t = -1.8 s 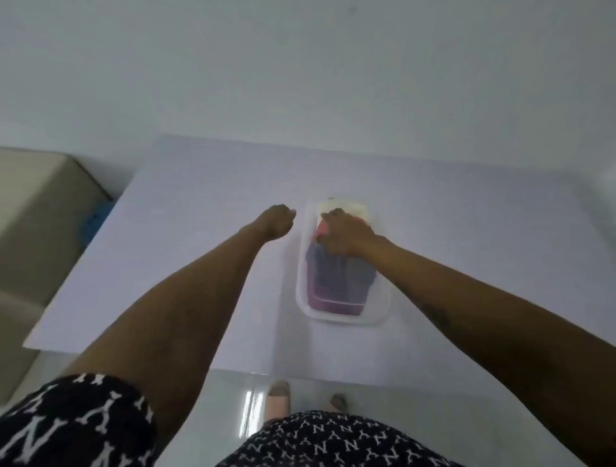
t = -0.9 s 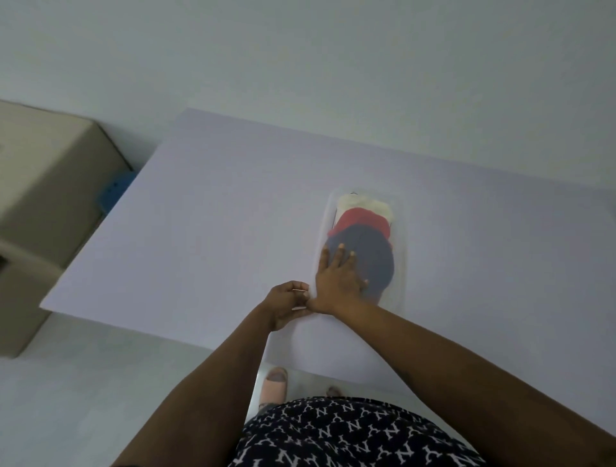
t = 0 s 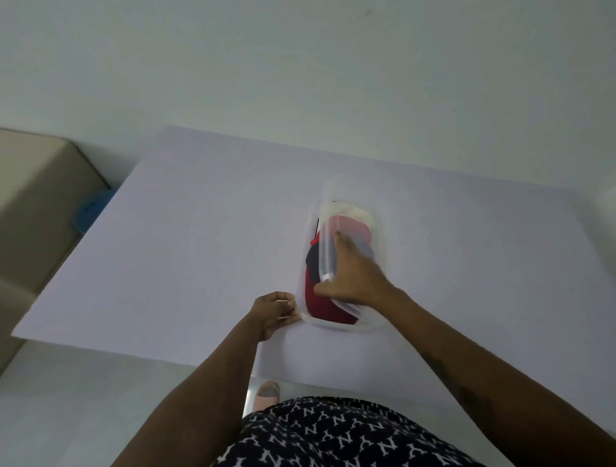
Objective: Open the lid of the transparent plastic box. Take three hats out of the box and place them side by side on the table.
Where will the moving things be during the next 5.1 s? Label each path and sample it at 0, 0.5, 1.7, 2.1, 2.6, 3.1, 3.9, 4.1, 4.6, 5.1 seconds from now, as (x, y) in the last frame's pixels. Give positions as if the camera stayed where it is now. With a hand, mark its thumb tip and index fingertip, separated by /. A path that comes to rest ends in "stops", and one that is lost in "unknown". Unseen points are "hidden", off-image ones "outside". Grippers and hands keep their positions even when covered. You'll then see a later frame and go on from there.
transparent plastic lid: (346, 250) (435, 264) (416, 286) stops
dark blue cap with maroon brim: (327, 274) (327, 274) (327, 274) (344, 275) (345, 274) (288, 226) (233, 267) stops
left hand: (294, 306)/(295, 302) (291, 310)/(293, 306) (280, 292)/(281, 293) (323, 242)/(323, 237) (323, 247)/(326, 242) (260, 189)/(262, 185) (215, 241)/(220, 239) (213, 242)/(220, 240) (211, 241)/(216, 240) (303, 208)/(303, 209)
right hand: (314, 287)/(334, 229) (491, 291)/(486, 274) (454, 314)/(465, 307) (365, 246)/(364, 236) (361, 249)/(358, 238) (303, 186)/(299, 176) (256, 240)/(254, 233) (259, 242)/(257, 237) (265, 238)/(261, 234) (360, 217)/(351, 210)

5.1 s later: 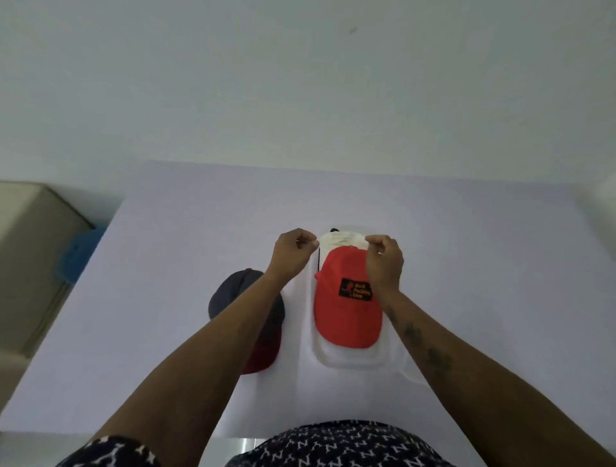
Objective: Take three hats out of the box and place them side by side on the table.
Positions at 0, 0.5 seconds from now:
left hand: (314, 243)/(314, 242) (341, 263)/(332, 254)
right hand: (375, 249)/(366, 240) (370, 269)/(369, 260)

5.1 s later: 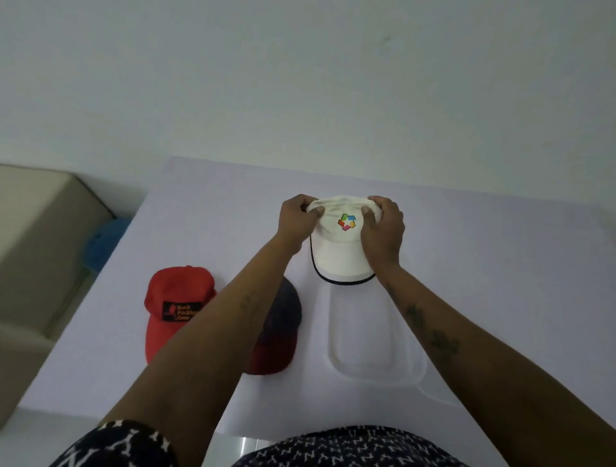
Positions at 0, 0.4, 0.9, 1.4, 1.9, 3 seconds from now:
dark blue cap with maroon brim: (277, 325) (277, 325) (277, 325) (277, 325) (277, 325) (264, 317)
white cap with colorful logo: (344, 238) (235, 222) (228, 239) (233, 248) stops
left hand: (318, 211)/(317, 207) (203, 198)/(203, 194) (202, 215)/(203, 216) (207, 229)/(209, 227) (206, 240)/(206, 228) (248, 294)/(236, 288)
right hand: (369, 210)/(369, 200) (252, 193)/(252, 186) (245, 216)/(248, 214) (248, 228)/(252, 224) (283, 242)/(288, 230) (291, 283)/(290, 279)

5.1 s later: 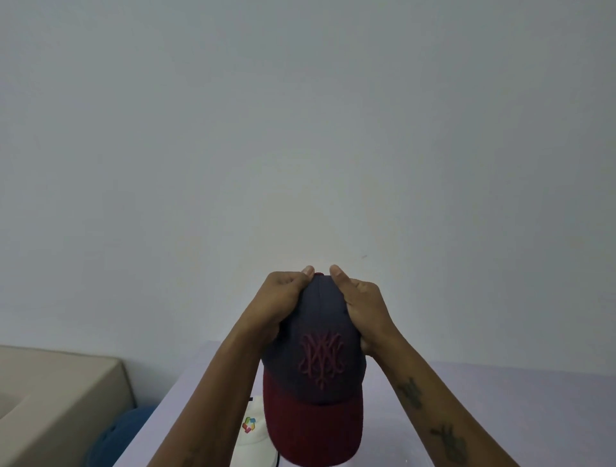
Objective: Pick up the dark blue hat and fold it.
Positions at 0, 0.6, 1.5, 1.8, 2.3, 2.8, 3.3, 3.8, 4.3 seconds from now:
dark blue cap with maroon brim: (316, 366) (321, 323) (327, 305) (337, 290) (303, 267) (307, 268) (313, 272) (314, 257) (311, 256)
left hand: (313, 266)/(322, 291) (287, 238)/(296, 254) (277, 264)/(304, 274) (298, 288)/(320, 290) (284, 277)/(291, 272) (320, 305)/(281, 257) (297, 298)/(282, 260) (316, 269)/(316, 249) (318, 288)/(296, 249)
right hand: (328, 269)/(316, 292) (347, 262)/(343, 293) (375, 260)/(354, 262) (385, 253)/(366, 256) (318, 307)/(301, 268) (333, 299)/(312, 269) (320, 312)/(308, 276) (316, 296)/(303, 258) (324, 283)/(309, 254)

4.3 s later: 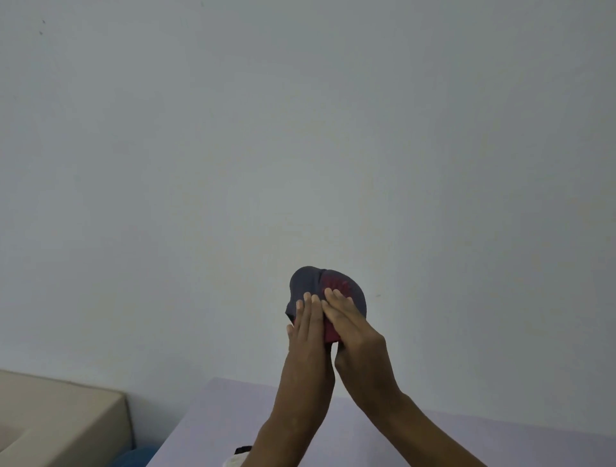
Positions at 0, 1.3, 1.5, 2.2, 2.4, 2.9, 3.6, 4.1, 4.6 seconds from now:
dark blue cap with maroon brim: (325, 299) (312, 304) (306, 302) (315, 301) (309, 298) (316, 302) (325, 337) (311, 314) (291, 336)
left hand: (332, 334)/(311, 293) (302, 318)/(311, 287) (317, 319)/(327, 291) (327, 328)/(337, 300) (340, 330)/(347, 305) (312, 321)/(313, 299) (309, 321)/(312, 299) (253, 306)/(309, 326) (263, 311)/(277, 301)
right hand: (338, 328)/(323, 298) (340, 317)/(327, 288) (337, 313)/(329, 285) (342, 316)/(345, 280) (341, 313)/(351, 283) (353, 317)/(359, 272) (349, 302)/(336, 292) (359, 296)/(356, 289) (357, 341)/(348, 319)

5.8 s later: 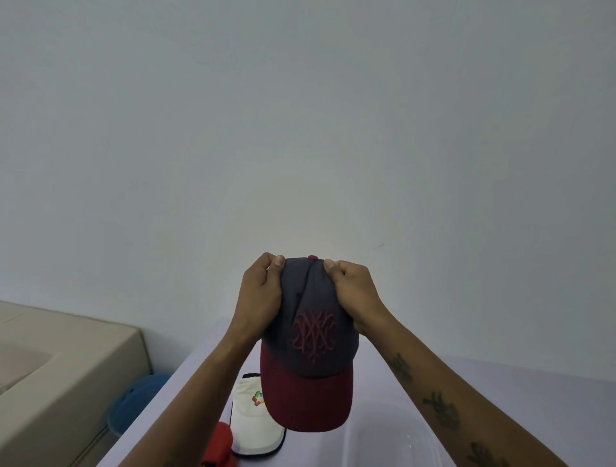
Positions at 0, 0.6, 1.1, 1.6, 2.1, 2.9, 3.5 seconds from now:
dark blue cap with maroon brim: (310, 342) (311, 349) (304, 354) (295, 382) (282, 439) outside outside
left hand: (278, 254)/(282, 277) (281, 267)/(291, 276) (302, 269)/(301, 280) (299, 276)/(298, 302) (269, 380)/(264, 395) (259, 442)/(260, 437) (259, 453)/(258, 447)
right hand: (325, 257)/(327, 283) (327, 264)/(314, 277) (310, 262)/(314, 291) (301, 271)/(294, 301) (294, 352)/(289, 375) (295, 408)/(294, 432) (302, 422)/(300, 444)

